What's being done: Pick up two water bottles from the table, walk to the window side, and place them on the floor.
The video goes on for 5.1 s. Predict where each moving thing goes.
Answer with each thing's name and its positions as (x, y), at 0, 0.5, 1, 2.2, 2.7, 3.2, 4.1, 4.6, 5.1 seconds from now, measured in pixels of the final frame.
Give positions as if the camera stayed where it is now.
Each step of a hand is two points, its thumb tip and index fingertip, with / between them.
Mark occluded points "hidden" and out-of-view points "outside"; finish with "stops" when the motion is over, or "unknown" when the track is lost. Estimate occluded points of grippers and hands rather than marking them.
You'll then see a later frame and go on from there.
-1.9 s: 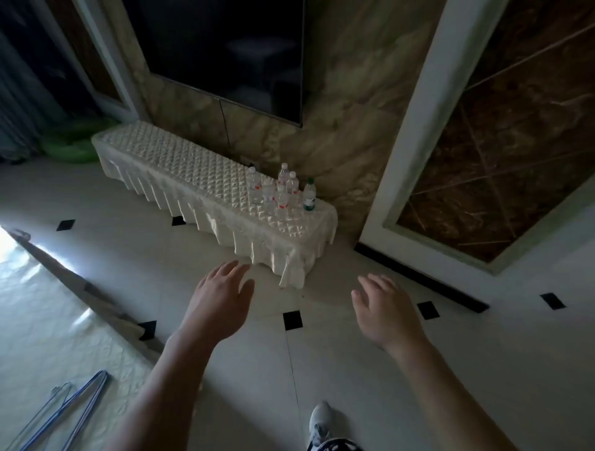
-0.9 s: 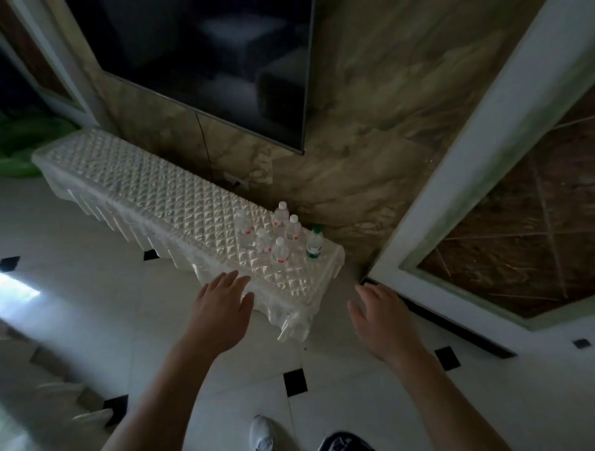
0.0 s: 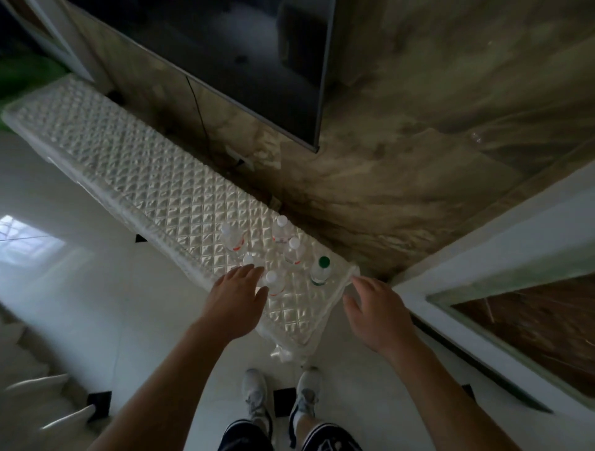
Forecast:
clear water bottle with white cap: (251, 261) (251, 261) (251, 261) (238, 242) (211, 216) (143, 205) outside outside outside
clear water bottle with white cap: (274, 282) (274, 282) (274, 282) (280, 256) (289, 223) (254, 200) outside outside outside
left hand: (267, 284)/(264, 262) (254, 279)/(244, 247) (257, 279)/(248, 248) (245, 257)/(237, 224) (226, 237)/(209, 189) (161, 228)/(137, 173) outside outside outside
right hand: (346, 291)/(351, 274) (289, 292)/(303, 268) (269, 293)/(280, 263) (265, 272)/(277, 240) (271, 240)/(290, 201) (231, 222)/(256, 169) outside outside outside

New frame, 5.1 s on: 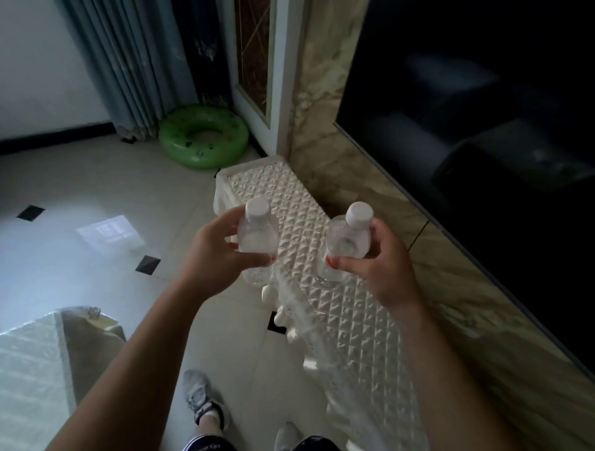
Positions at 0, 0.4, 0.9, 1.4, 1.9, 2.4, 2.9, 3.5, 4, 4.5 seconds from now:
clear water bottle with white cap: (258, 239) (142, 138) (85, 73) (59, 10) outside outside outside outside outside outside
clear water bottle with white cap: (346, 242) (198, 129) (122, 57) outside outside outside outside outside outside outside
left hand: (274, 260)/(260, 211) (183, 178)/(174, 137) (127, 120)/(121, 88) (97, 60)/(87, 33) (39, 29)/(32, 5) outside outside outside outside outside
right hand: (328, 259)/(347, 222) (224, 175)/(246, 149) (163, 115)/(179, 96) (130, 59)/(141, 42) (69, 31)/(81, 15) (12, 11)/outside outside outside outside outside

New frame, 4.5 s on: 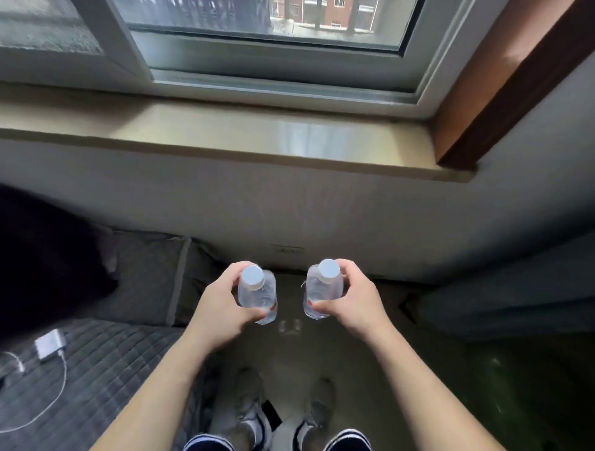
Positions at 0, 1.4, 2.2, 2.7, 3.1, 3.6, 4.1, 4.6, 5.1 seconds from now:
clear water bottle with white cap: (258, 293) (260, 281) (262, 278) (263, 278) (263, 278) hidden hidden hidden hidden
clear water bottle with white cap: (323, 289) (277, 283) (278, 280) (279, 280) (279, 280) (279, 280) (279, 280) (279, 280) hidden
left hand: (267, 312)/(259, 272) (264, 289)/(263, 276) (266, 286)/(264, 269) (266, 282)/(264, 262) (266, 266)/(265, 253) (254, 246)/(254, 231) (254, 204)/(256, 182) (290, 212)/(291, 181) (351, 247)/(369, 213)
right hand: (314, 305)/(325, 270) (274, 290)/(282, 276) (276, 287)/(283, 270) (280, 282)/(289, 264) (286, 273)/(293, 261) (303, 255)/(310, 244) (356, 231)/(364, 207) (425, 246)/(426, 216) (505, 337)/(518, 302)

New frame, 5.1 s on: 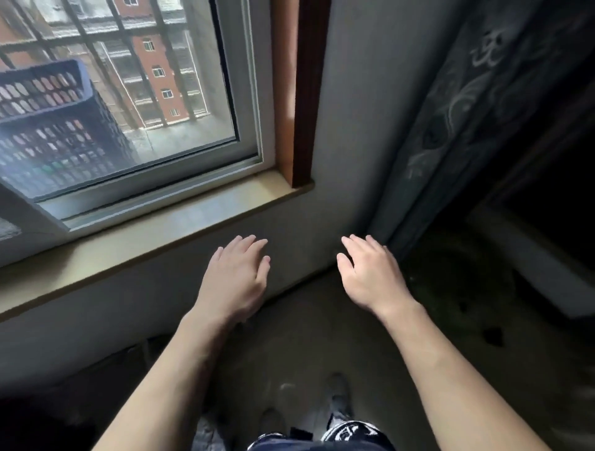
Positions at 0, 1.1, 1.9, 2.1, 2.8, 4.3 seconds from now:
left hand: (265, 255)/(265, 236) outside outside outside outside unknown
right hand: (341, 253)/(343, 237) outside outside outside outside unknown

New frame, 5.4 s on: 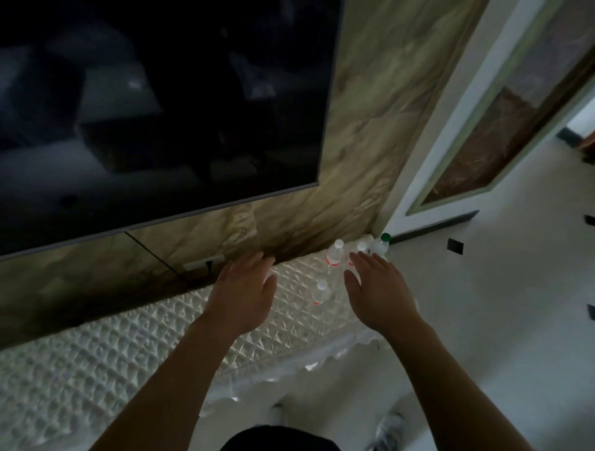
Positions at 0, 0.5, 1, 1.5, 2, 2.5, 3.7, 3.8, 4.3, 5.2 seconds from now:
clear water bottle with white cap and red label: (320, 294) (320, 294) (320, 294) (320, 294) (320, 294) (321, 290) (334, 248) (336, 239) (338, 211) (378, 201)
water bottle with white cap and red-white label: (359, 252) (359, 252) (359, 252) (359, 252) (359, 252) (356, 254) (373, 225) (377, 217) (383, 190) (431, 169)
left hand: (274, 272)/(273, 254) (375, 274)/(352, 257) (363, 266)/(337, 246) (351, 277)/(324, 249) (340, 293)/(317, 267) (333, 297)/(318, 279) (349, 257)/(330, 236) (352, 249)/(333, 227) (358, 218)/(334, 195) (399, 204)/(367, 176)
right hand: (347, 271)/(351, 254) (422, 258)/(413, 244) (400, 244)/(393, 232) (371, 255)/(377, 235) (356, 266)/(367, 247) (348, 261)/(359, 248) (367, 237)/(374, 221) (371, 230)/(378, 214) (381, 201)/(381, 173) (433, 174)/(420, 147)

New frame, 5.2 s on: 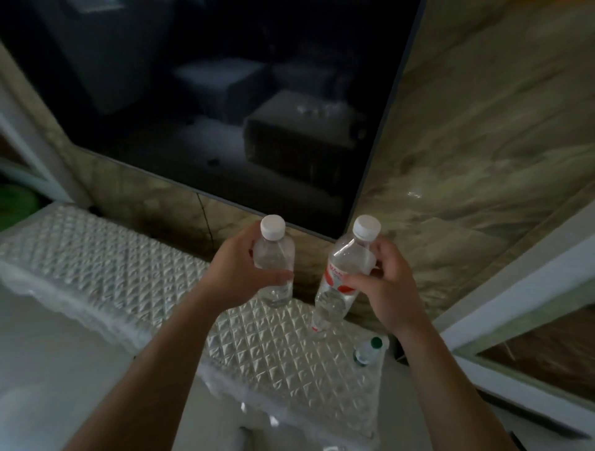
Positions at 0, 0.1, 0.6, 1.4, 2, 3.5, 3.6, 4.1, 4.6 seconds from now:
clear water bottle with white cap and red label: (274, 261) (265, 271) (159, 321) outside outside outside outside outside outside
water bottle with white cap and red-white label: (347, 269) (345, 278) (246, 316) outside outside outside outside outside outside
left hand: (292, 279)/(280, 233) (285, 288)/(270, 242) (190, 335)/(157, 284) outside outside outside outside outside outside
right hand: (340, 273)/(352, 241) (336, 282)/(347, 246) (251, 317)/(251, 275) outside outside outside outside outside outside

